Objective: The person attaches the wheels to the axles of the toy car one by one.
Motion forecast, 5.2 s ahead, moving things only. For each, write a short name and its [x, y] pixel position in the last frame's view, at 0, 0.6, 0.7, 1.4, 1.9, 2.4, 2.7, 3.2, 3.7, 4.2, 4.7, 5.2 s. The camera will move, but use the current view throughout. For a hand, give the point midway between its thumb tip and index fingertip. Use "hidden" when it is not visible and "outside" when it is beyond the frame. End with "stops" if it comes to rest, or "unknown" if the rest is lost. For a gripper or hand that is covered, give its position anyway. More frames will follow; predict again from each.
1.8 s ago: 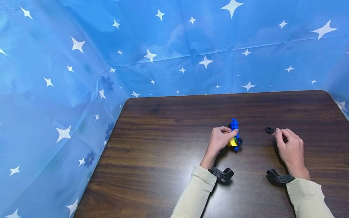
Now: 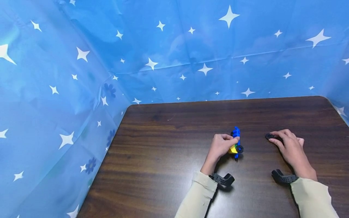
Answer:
blue and yellow toy car: [236, 144] [237, 144] [238, 144] [240, 146] [241, 146] [241, 146] [240, 144] [239, 145] [240, 147] [241, 145] [245, 146] [245, 148]
black toy wheel: [269, 136] [260, 135] [258, 135] [248, 137] [247, 137] [247, 137] [247, 136] [247, 138] [248, 139] [249, 139] [249, 153] [250, 154]
left hand: [228, 139] [229, 139] [230, 140] [232, 141] [233, 142] [233, 142] [232, 141] [232, 143] [233, 143] [233, 141] [234, 145] [233, 148]
right hand: [260, 134] [252, 134] [250, 135] [241, 137] [240, 137] [239, 136] [238, 136] [240, 137] [240, 138] [242, 138] [264, 131] [260, 132]

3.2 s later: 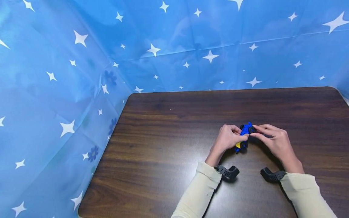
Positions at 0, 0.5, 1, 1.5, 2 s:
black toy wheel: [252, 130] [252, 132] [254, 131] [253, 145] [254, 146]
right hand: [244, 129] [245, 129] [246, 130] [270, 123] [266, 124]

